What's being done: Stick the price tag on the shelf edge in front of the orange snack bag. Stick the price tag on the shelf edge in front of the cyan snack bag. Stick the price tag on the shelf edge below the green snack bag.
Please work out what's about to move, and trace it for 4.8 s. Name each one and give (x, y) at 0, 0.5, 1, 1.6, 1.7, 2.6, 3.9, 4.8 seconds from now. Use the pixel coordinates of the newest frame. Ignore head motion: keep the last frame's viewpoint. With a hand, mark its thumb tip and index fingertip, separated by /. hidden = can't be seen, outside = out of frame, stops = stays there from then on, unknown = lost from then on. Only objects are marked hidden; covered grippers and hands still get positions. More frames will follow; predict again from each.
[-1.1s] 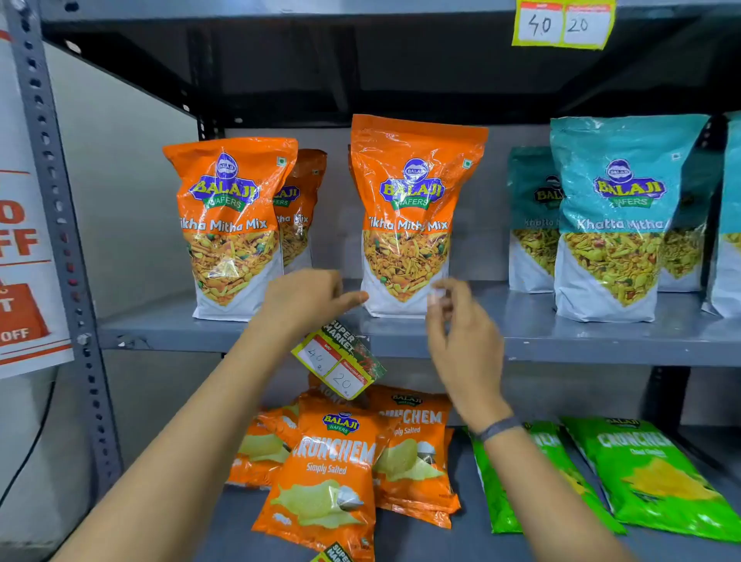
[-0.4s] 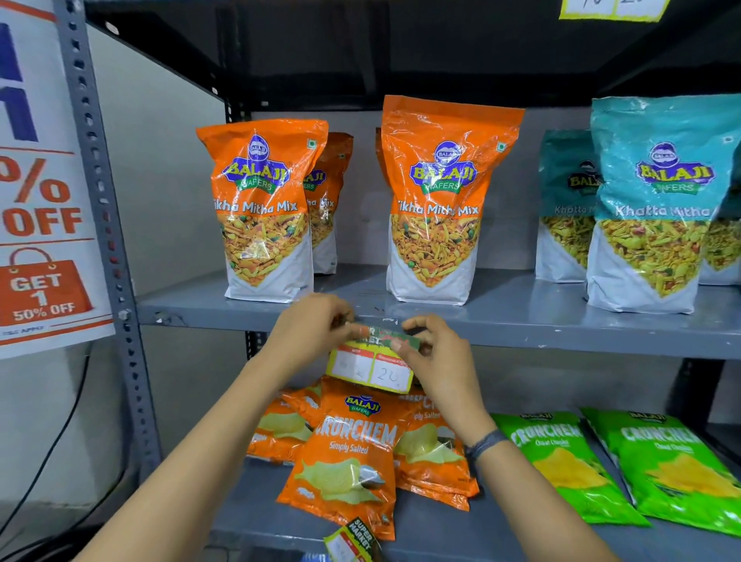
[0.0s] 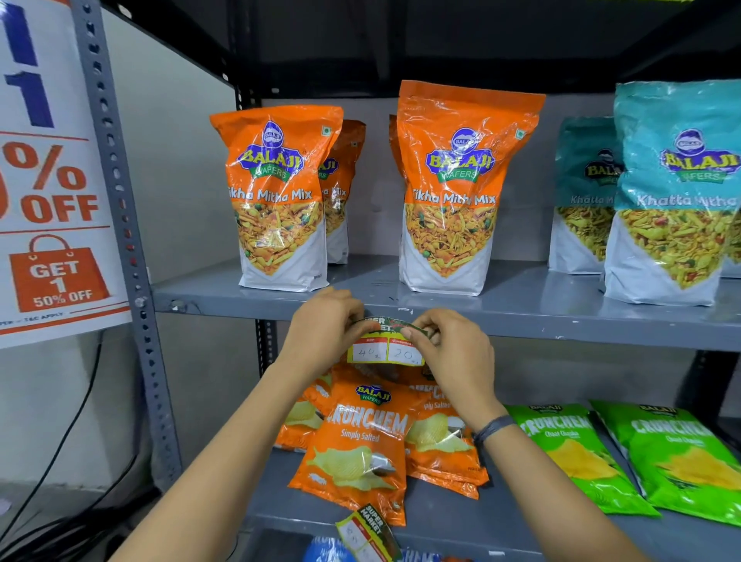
left hand: (379, 323)/(353, 330) (394, 306)/(356, 313) (592, 355)/(571, 370) outside outside outside (703, 559)/(673, 552) outside
right hand: (403, 324)/(415, 329) (409, 308)/(427, 322) (625, 313)/(630, 323) outside outside outside outside outside

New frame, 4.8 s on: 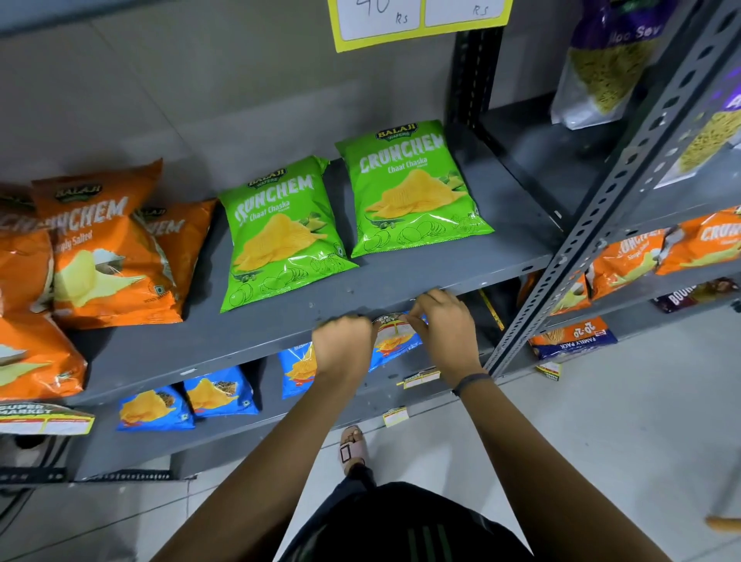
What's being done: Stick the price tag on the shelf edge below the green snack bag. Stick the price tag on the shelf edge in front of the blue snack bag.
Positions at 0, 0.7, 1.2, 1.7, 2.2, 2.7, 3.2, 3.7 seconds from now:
yellow supermarket price tag: (44, 418) (44, 418) (44, 418) (72, 418) (69, 443) (64, 430) (43, 428) (7, 448)
left hand: (373, 372)/(354, 364) (378, 308)/(350, 319) (58, 406)/(64, 419) (31, 395)/(22, 404) (33, 436)/(20, 450) (24, 432)/(31, 433) (34, 412)/outside outside
right hand: (409, 320)/(419, 322) (399, 308)/(413, 298) (187, 392)/(194, 397) (78, 411)/(83, 429) (110, 445)/(117, 446) (108, 415)/(112, 424) (94, 405)/(104, 410) (25, 400)/(52, 402)

